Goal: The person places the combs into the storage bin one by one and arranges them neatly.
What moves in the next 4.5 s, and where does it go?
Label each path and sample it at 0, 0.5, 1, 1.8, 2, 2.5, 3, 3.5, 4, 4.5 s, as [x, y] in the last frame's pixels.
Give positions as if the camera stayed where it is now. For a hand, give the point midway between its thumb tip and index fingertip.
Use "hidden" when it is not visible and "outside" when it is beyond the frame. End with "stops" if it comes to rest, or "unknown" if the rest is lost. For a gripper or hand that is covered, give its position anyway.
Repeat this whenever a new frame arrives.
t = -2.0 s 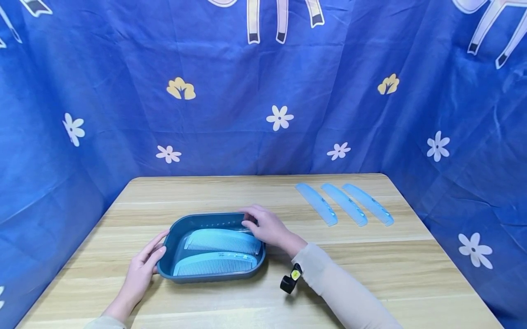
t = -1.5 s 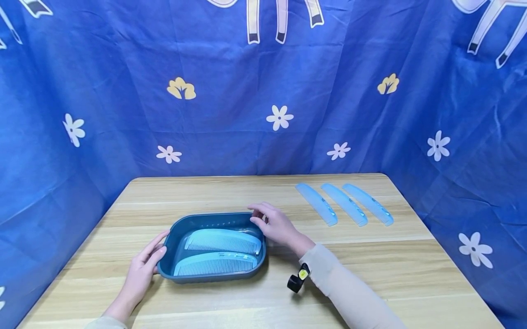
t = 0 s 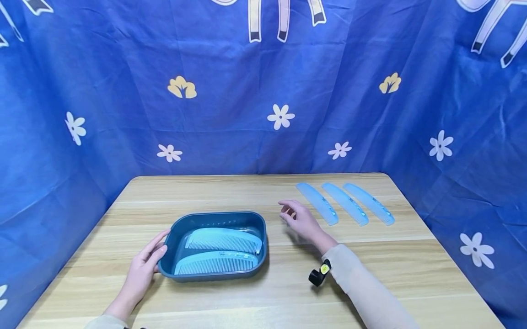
right hand: [266, 209] [275, 207] [286, 203] [299, 197] stops

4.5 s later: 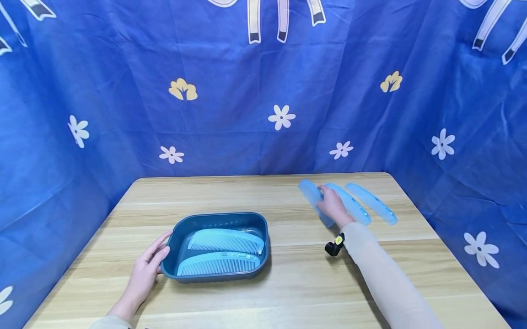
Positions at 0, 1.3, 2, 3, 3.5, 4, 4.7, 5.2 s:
light blue plastic comb: [316, 202] [309, 201] [301, 201] [293, 201] [285, 202] [277, 205] [259, 211] [242, 215]
right hand: [304, 195] [296, 192] [290, 193] [280, 193] [273, 196] [264, 199] [246, 206] [232, 212]

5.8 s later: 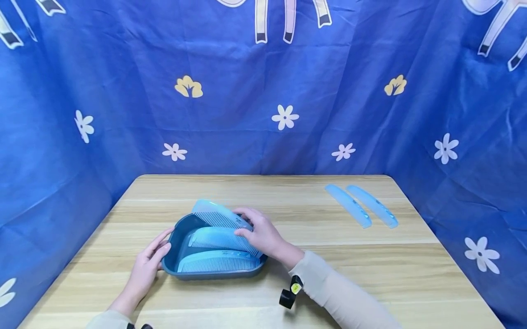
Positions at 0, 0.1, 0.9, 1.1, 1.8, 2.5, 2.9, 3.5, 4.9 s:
light blue plastic comb: [228, 222] [226, 225] [218, 245] [217, 254] [217, 260] stops
right hand: [218, 222] [217, 225] [208, 245] [206, 247] [212, 244] [221, 234] [227, 226] [245, 220] [280, 216]

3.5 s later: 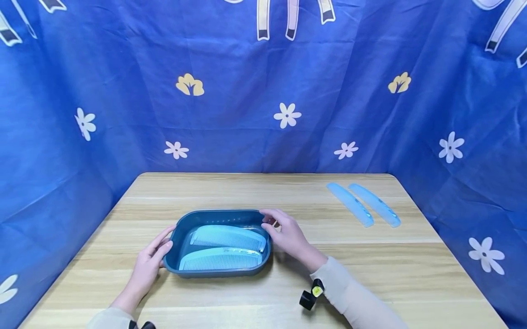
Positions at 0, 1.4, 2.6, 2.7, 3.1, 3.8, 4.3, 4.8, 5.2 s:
right hand: [246, 219] [282, 215] [311, 211] [313, 210] [322, 207] [338, 199] stops

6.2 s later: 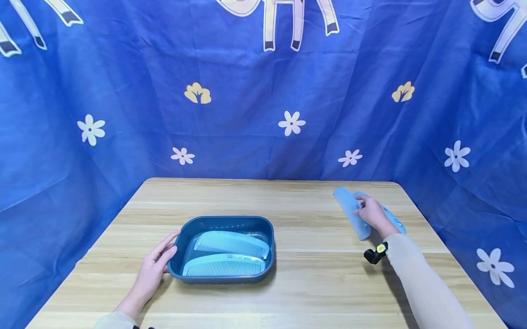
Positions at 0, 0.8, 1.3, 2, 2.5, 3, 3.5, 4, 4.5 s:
light blue plastic comb: [352, 212] [343, 210] [335, 210] [321, 209] [310, 212] [297, 216] [282, 219] [270, 220] [252, 221]
right hand: [342, 203] [334, 202] [327, 202] [311, 202] [298, 205] [286, 209] [271, 211] [258, 213] [239, 213]

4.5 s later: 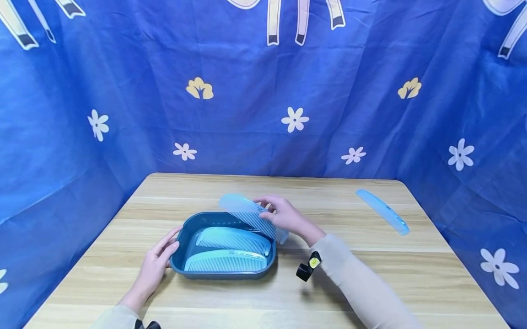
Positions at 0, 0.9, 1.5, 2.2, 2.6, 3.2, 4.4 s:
light blue plastic comb: [254, 217] [236, 230] [235, 237] stops
right hand: [241, 209] [221, 221] [223, 225] [234, 220] [244, 212] [257, 209] [289, 209]

